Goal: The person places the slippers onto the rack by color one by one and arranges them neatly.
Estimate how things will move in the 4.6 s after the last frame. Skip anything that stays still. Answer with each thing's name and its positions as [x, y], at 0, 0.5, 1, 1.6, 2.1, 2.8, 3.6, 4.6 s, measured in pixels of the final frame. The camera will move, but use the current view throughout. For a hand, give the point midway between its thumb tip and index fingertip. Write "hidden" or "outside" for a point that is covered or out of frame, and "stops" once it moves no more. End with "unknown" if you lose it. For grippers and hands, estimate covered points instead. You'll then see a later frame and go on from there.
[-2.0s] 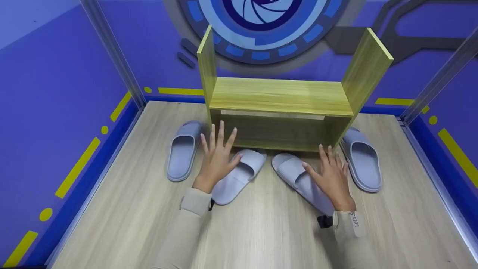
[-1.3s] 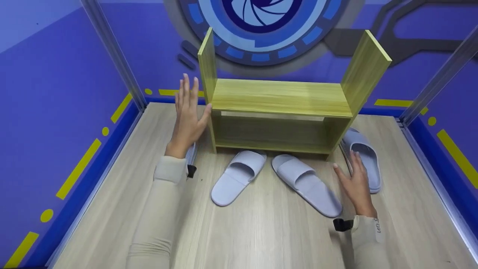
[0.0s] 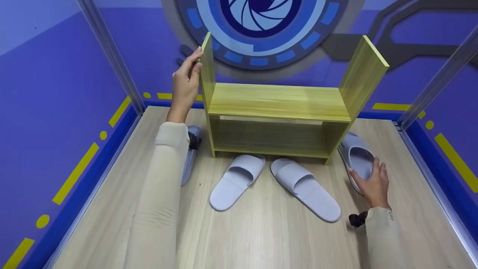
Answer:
thick-soled blue-gray slipper: [360, 163] [360, 163] [358, 162] [358, 163] [358, 164] [360, 166] [361, 171] [358, 181]
right hand: [366, 167] [363, 161] [360, 159] [360, 161] [360, 162] [363, 164] [364, 169] [363, 184]

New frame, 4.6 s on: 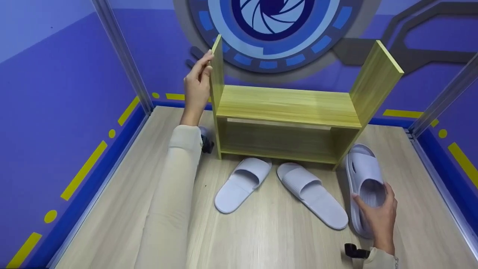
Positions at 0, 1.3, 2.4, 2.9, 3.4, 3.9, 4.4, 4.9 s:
thick-soled blue-gray slipper: [367, 189] [357, 172] [340, 127] [327, 116] [321, 111] [316, 109] [313, 106] [313, 105]
right hand: [372, 192] [362, 181] [346, 131] [332, 114] [325, 107] [319, 101] [316, 99] [317, 97]

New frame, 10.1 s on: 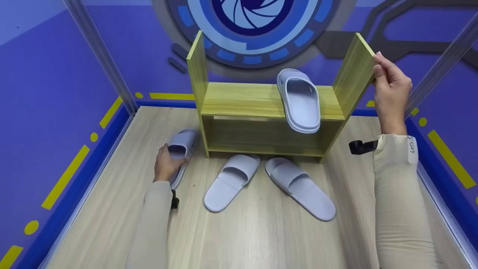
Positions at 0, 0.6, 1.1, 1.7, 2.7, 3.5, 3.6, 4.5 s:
thick-soled blue-gray slipper: [178, 158] [174, 160] [168, 161] [168, 166] [184, 174] [203, 165] [205, 163] [222, 148]
left hand: [179, 154] [173, 156] [168, 157] [169, 161] [185, 169] [202, 162] [204, 161] [221, 144]

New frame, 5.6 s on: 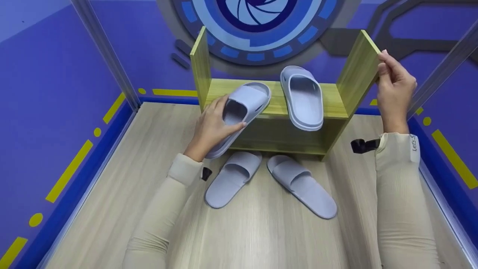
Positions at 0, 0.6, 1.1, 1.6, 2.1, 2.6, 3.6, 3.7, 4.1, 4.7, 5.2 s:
thick-soled blue-gray slipper: [239, 117] [245, 110] [250, 105] [251, 103] [255, 102] [256, 101] [261, 98] stops
left hand: [240, 111] [248, 102] [253, 96] [254, 93] [257, 93] [259, 92] [266, 90] [267, 89] [267, 88] [265, 88] [252, 100]

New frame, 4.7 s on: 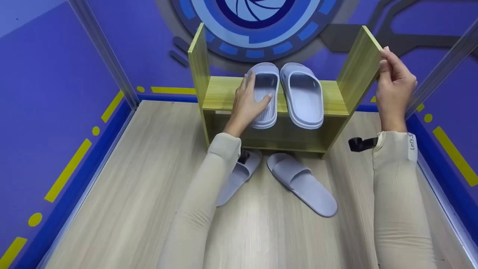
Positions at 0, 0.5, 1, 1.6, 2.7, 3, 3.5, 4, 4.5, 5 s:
left hand: [264, 86] [251, 97] [240, 122] [240, 159] [234, 180] stops

